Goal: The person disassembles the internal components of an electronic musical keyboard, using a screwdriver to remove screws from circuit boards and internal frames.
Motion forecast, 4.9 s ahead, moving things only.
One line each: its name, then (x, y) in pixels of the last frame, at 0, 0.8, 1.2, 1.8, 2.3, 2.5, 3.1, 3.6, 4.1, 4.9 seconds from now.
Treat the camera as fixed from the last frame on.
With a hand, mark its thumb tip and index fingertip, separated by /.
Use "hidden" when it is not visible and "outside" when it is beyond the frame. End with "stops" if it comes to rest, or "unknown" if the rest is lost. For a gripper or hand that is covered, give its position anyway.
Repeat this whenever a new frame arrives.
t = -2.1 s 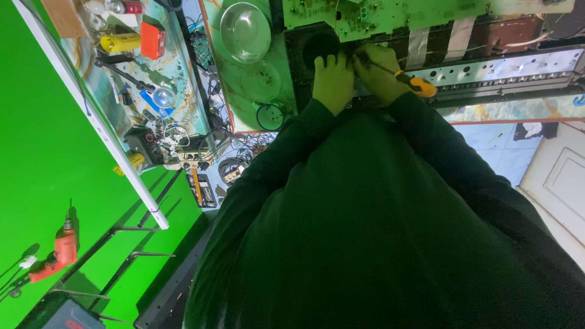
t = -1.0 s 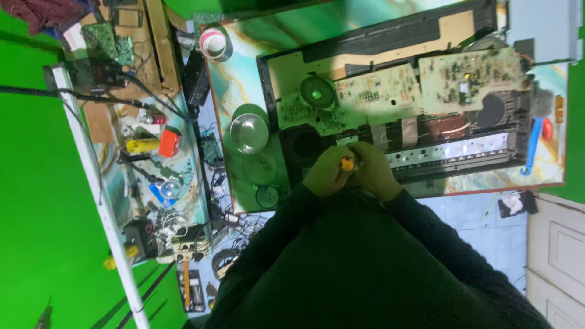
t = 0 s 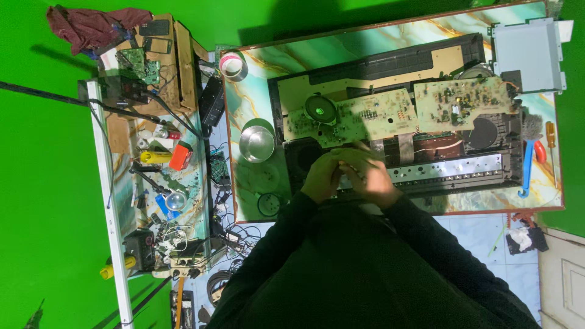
orange and black screwdriver: (342, 164) (346, 162) (347, 157) (344, 152) (341, 149) (342, 144) (353, 145) (362, 147) (357, 152) (357, 141)
left hand: (342, 168)/(346, 156) (346, 164)/(351, 151) (344, 162)/(348, 150) (345, 157)/(348, 144) (341, 150)/(342, 142) (343, 148)/(342, 139) (352, 148)/(353, 137) (360, 154)/(363, 141) (358, 154)/(362, 143) (357, 149)/(358, 138)
right hand: (343, 166)/(339, 155) (345, 166)/(343, 151) (347, 162)/(349, 148) (344, 156)/(344, 142) (342, 157)/(343, 144) (349, 150)/(346, 139) (355, 152)/(355, 138) (363, 153)/(364, 141) (363, 155)/(366, 144) (359, 147)/(359, 137)

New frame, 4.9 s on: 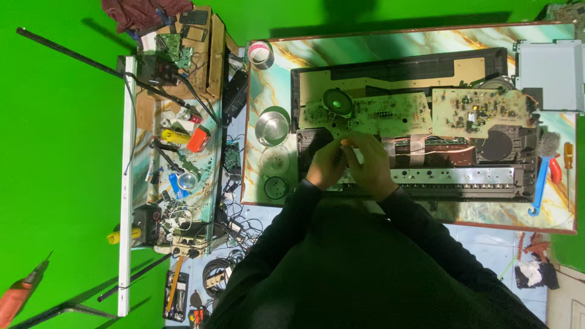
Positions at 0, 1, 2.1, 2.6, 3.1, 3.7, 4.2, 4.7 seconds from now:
orange and black screwdriver: (345, 143) (343, 142) (342, 146) (347, 146) (331, 152) (321, 163) (332, 139) (328, 125)
left hand: (345, 153)/(348, 142) (344, 150)/(347, 140) (343, 152)/(348, 142) (344, 150)/(348, 137) (342, 151)/(344, 148) (337, 158)/(338, 154) (334, 151)/(335, 152) (324, 148)/(323, 158)
right hand: (344, 148)/(345, 137) (345, 145)/(345, 136) (345, 149)/(344, 139) (345, 148)/(346, 136) (353, 155)/(351, 146) (339, 163)/(340, 154) (339, 162)/(341, 160) (334, 158)/(337, 152)

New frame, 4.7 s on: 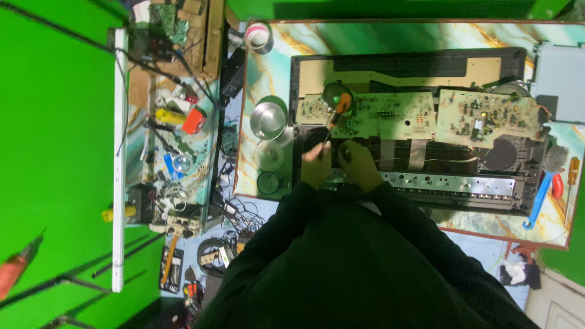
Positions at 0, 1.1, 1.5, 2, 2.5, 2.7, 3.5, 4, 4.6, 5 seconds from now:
orange and black screwdriver: (335, 119) (185, 196) (155, 211) (134, 194) (155, 160) (165, 155) (273, 140) (336, 52) outside outside
small thin piece of wire: hidden (211, 234) (177, 255) (157, 240) (167, 205) (171, 202) (256, 184) (316, 94) (365, 8) (369, 1)
left hand: (328, 143)/(326, 153) (211, 231)/(216, 230) (181, 252)/(189, 247) (158, 234)/(170, 230) (168, 202)/(178, 205) (174, 196)/(182, 201) (259, 178)/(259, 183) (315, 86)/(315, 97) (361, 2)/(359, 16) outside/(364, 5)
right hand: (338, 154)/(341, 147) (209, 243)/(207, 235) (173, 267)/(171, 261) (156, 252)/(151, 242) (166, 216)/(167, 209) (166, 211)/(167, 206) (250, 193)/(257, 190) (316, 99)/(321, 98) (365, 16)/(370, 11) (369, 9)/(374, 5)

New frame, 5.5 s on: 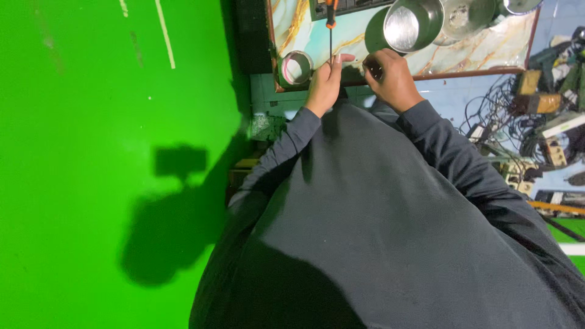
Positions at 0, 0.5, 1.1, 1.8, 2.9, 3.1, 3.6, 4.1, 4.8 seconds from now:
orange and black screwdriver: (331, 25) (367, 32) (370, 53) (362, 57) (364, 62) (363, 60) (364, 57) (382, 36) (424, 35)
small thin piece of wire: (357, 65) hidden hidden hidden hidden hidden hidden (382, 81) (378, 67)
left hand: (337, 57)/(349, 61) (357, 60)/(364, 68) (358, 77)/(362, 82) (351, 83)/(355, 87) (353, 87)/(356, 92) (352, 85)/(354, 90) (354, 83)/(356, 89) (365, 75)/(362, 81) (379, 70)/(375, 77)
right hand: (366, 72)/(368, 65) (376, 75)/(377, 68) (374, 90)/(373, 81) (364, 91)/(365, 83) (367, 92)/(366, 87) (367, 92)/(366, 85) (368, 95)/(368, 81) (386, 85)/(390, 81) (384, 72)/(387, 65)

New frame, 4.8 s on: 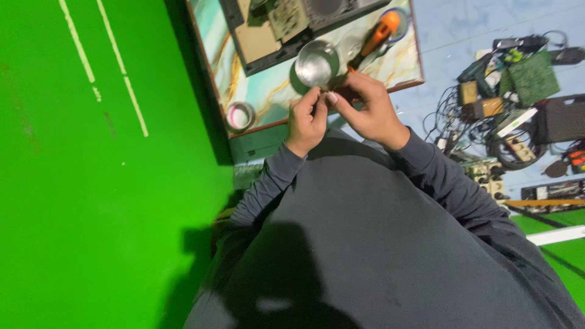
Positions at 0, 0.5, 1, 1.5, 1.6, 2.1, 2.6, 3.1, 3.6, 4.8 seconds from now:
orange and black screwdriver: (358, 58) (367, 56) (361, 52) (353, 55) (354, 55) (369, 48) (385, 49) (380, 61) (356, 82) (361, 154)
small thin piece of wire: (325, 93) (334, 86) (329, 81) (328, 83) (327, 81) (336, 73) (341, 73) (337, 86) hidden (313, 198)
left hand: (327, 96)/(325, 102) (333, 94)/(337, 88) (333, 87)/(337, 88) (332, 85)/(335, 91) (332, 86)/(334, 85) (338, 81)/(335, 75) (340, 79)/(335, 70) (337, 93)/(334, 83) (330, 123)/(327, 116) (312, 200)/(309, 194)
right hand: (332, 98)/(333, 91) (337, 84)/(343, 82) (337, 80)/(337, 76) (335, 82)/(335, 74) (335, 82)/(335, 74) (343, 72)/(340, 69) (351, 72)/(347, 68) (345, 88)/(341, 83) (337, 120)/(335, 116) (318, 202)/(313, 198)

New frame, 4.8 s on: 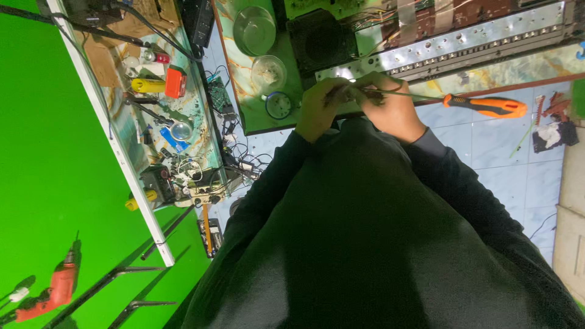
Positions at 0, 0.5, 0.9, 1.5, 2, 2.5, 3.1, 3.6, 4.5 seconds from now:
orange and black screwdriver: (448, 100) (430, 78) (423, 61) (408, 50) (398, 48) (374, 82) (375, 84) (376, 84) (381, 83)
small thin piece of wire: (352, 88) (336, 72) (333, 57) (330, 47) stops
left hand: (344, 89)/(347, 82) (330, 73)/(334, 69) (326, 61)/(329, 55) (320, 55)/(320, 48) (327, 63)/(325, 48) (328, 61)/(329, 48) (331, 58)/(327, 44) (328, 56)/(327, 42) (327, 56)/(325, 49)
right hand: (358, 93)/(358, 87) (343, 72)/(344, 68) (337, 60)/(337, 56) (341, 41)/(342, 41) (339, 44)/(336, 42) (339, 42)/(341, 44) (340, 48)/(342, 42) (338, 42)/(341, 37) (336, 46)/(339, 39)

